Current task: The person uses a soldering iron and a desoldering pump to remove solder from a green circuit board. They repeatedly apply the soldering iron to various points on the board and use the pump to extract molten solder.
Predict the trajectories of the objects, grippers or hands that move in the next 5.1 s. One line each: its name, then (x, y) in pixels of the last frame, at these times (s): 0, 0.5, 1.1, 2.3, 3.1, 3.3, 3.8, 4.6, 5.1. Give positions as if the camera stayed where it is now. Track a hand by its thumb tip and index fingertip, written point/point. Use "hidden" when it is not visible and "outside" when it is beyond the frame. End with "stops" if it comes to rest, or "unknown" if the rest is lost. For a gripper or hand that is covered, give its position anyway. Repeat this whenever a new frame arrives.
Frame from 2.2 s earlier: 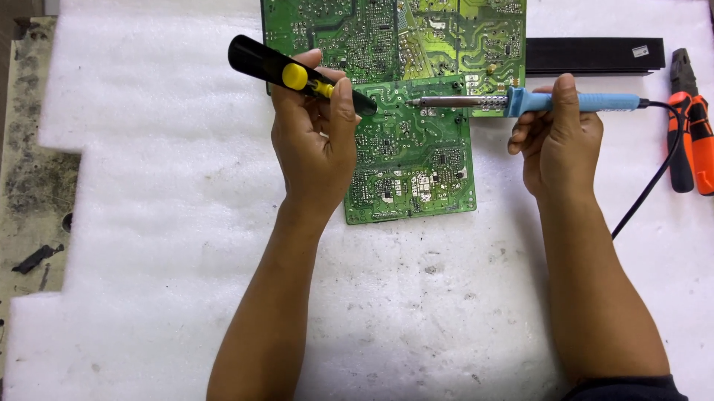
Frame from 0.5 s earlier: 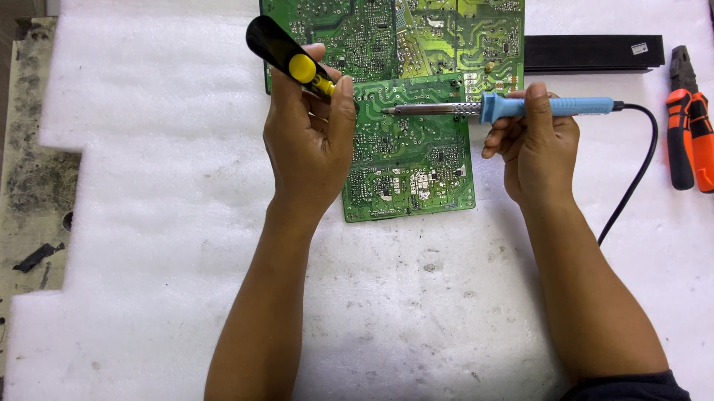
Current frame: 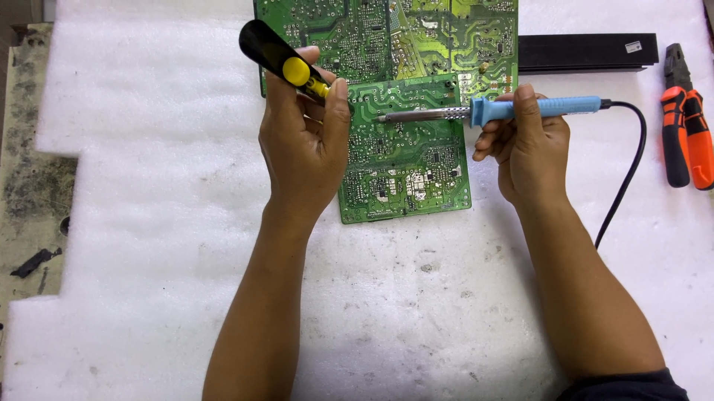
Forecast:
blue soldering iron: (488, 110) (492, 110) (488, 112) (490, 117) (485, 113) (472, 117) (451, 121) (474, 116) (447, 119)
black and yellow desoldering pump: (296, 71) (293, 69) (294, 70) (300, 69) (230, 60) (228, 61) (243, 58) stops
left hand: (339, 88)/(317, 57) (336, 85)/(315, 56) (337, 87)/(316, 56) (342, 86)/(323, 57) (282, 70)/(261, 46) (278, 73)/(259, 52) (290, 73)/(272, 56) stops
right hand: (526, 86)/(498, 102) (533, 84)/(503, 102) (527, 87)/(501, 103) (530, 91)/(503, 109) (524, 94)/(500, 105) (510, 99)/(487, 107) (486, 104)/(465, 108) (512, 98)/(487, 108) (480, 103)/(457, 109)

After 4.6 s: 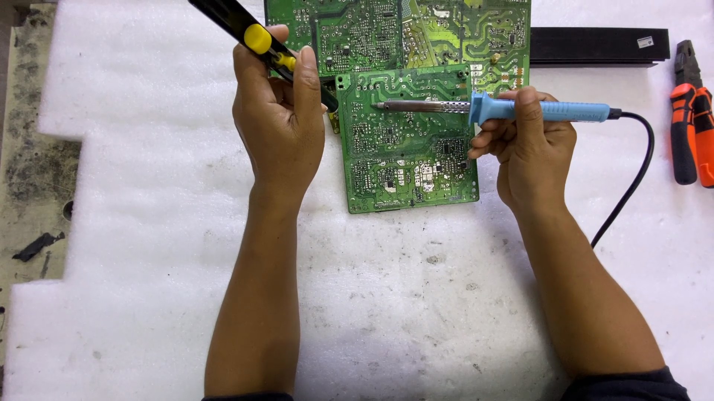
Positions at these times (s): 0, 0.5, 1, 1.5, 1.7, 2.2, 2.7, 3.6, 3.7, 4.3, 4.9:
blue soldering iron: (486, 108) (459, 110) (481, 112) (459, 118) (461, 122) (473, 131) (511, 111) (458, 107) (469, 103) (473, 99) (464, 101)
black and yellow desoldering pump: (259, 40) (261, 41) (261, 41) (263, 40) (264, 41) (262, 41) (243, 41) (261, 42) (259, 42) (258, 43) (264, 44)
left hand: (305, 56)/(287, 41) (308, 58)/(290, 41) (307, 58)/(291, 41) (309, 56)/(291, 39) (310, 57)/(292, 40) (308, 58)/(292, 41) (291, 54)/(273, 34) (306, 57)/(289, 41) stops
right hand: (527, 90)/(500, 100) (494, 94)/(469, 100) (518, 87)/(491, 102) (495, 99)/(472, 108) (494, 102)/(474, 111) (505, 106)/(484, 118) (555, 84)/(526, 102) (490, 96)/(474, 97) (502, 92)/(485, 92) (510, 83)/(489, 92) (499, 88)/(480, 91)

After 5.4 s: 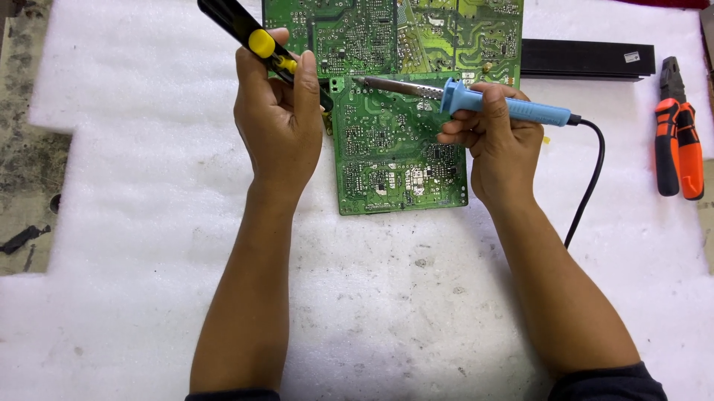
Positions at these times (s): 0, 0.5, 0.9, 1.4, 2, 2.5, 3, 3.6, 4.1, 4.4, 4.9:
blue soldering iron: (460, 98) (447, 100) (446, 103) (450, 113) (463, 117) (485, 104) (474, 104) (444, 105) (447, 101) (467, 95) (481, 104)
black and yellow desoldering pump: (262, 43) (268, 45) (268, 45) (268, 45) (269, 45) (269, 47) (270, 46) (272, 47) (271, 48) (268, 49) (236, 44)
left hand: (307, 60)/(289, 41) (311, 60)/(293, 42) (312, 60)/(294, 42) (310, 61)/(294, 43) (313, 62)/(296, 44) (312, 62)/(297, 44) (312, 62)/(295, 43) (314, 63)/(297, 44) (313, 64)/(298, 46) (312, 64)/(294, 44) (285, 54)/(271, 33)
right hand: (492, 89)/(475, 90) (475, 95)/(463, 92) (475, 97)/(461, 94) (481, 101)/(464, 104) (496, 99)/(474, 107) (524, 89)/(499, 96) (511, 89)/(487, 97) (473, 100)/(458, 96) (476, 97)/(462, 92) (498, 88)/(481, 87) (521, 90)/(494, 96)

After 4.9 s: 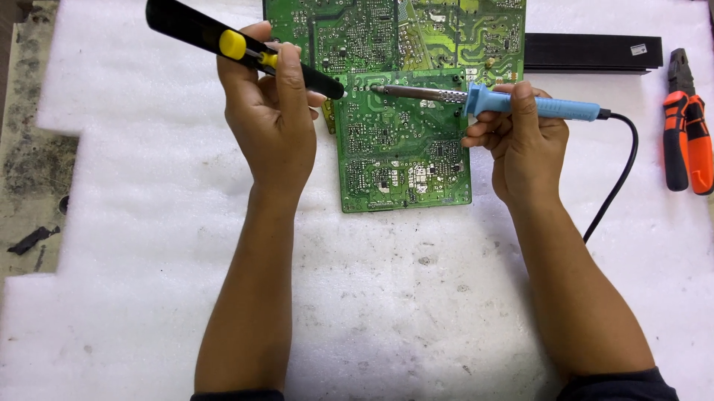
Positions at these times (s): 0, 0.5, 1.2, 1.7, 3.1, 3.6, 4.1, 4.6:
blue soldering iron: (483, 100) (479, 105) (507, 99) (501, 101) (513, 99) (488, 111) (486, 116) (496, 104)
black and yellow desoldering pump: (236, 46) (253, 45) (258, 48) (286, 55) (315, 53) stops
left hand: (285, 54)/(271, 33) (300, 56)/(284, 35) (303, 57)/(289, 35) (329, 68)/(314, 44) (355, 74)/(343, 45) stops
right hand: (524, 86)/(497, 92) (519, 88)/(494, 98) (551, 77)/(520, 93) (541, 78)/(512, 94) (559, 79)/(524, 93) (525, 86)/(497, 102) (519, 90)/(498, 105) (535, 83)/(508, 95)

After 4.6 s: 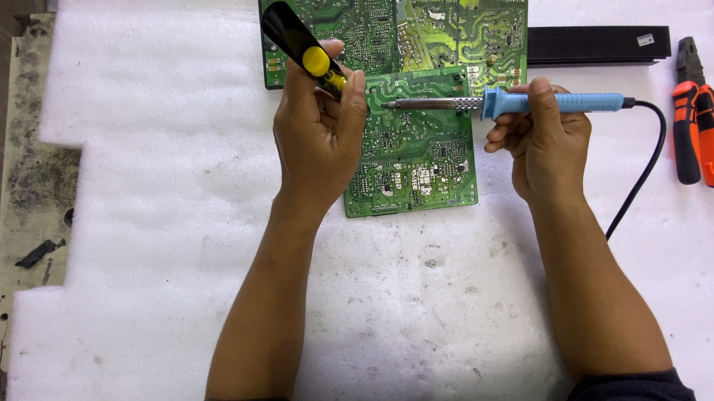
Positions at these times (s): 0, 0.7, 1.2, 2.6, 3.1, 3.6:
blue soldering iron: (500, 102) (490, 115) (485, 118) (522, 97) (491, 109) (474, 113)
black and yellow desoldering pump: (316, 61) (314, 59) (315, 60) (311, 61) (311, 62) (232, 48)
left hand: (356, 81)/(341, 51) (355, 78)/(340, 52) (357, 78)/(341, 52) (354, 81)/(339, 51) (354, 81)/(341, 54) (280, 58)/(270, 45)
right hand: (539, 80)/(511, 93) (526, 89)/(502, 104) (519, 93)/(497, 108) (567, 72)/(536, 90) (531, 84)/(499, 100) (512, 93)/(483, 104)

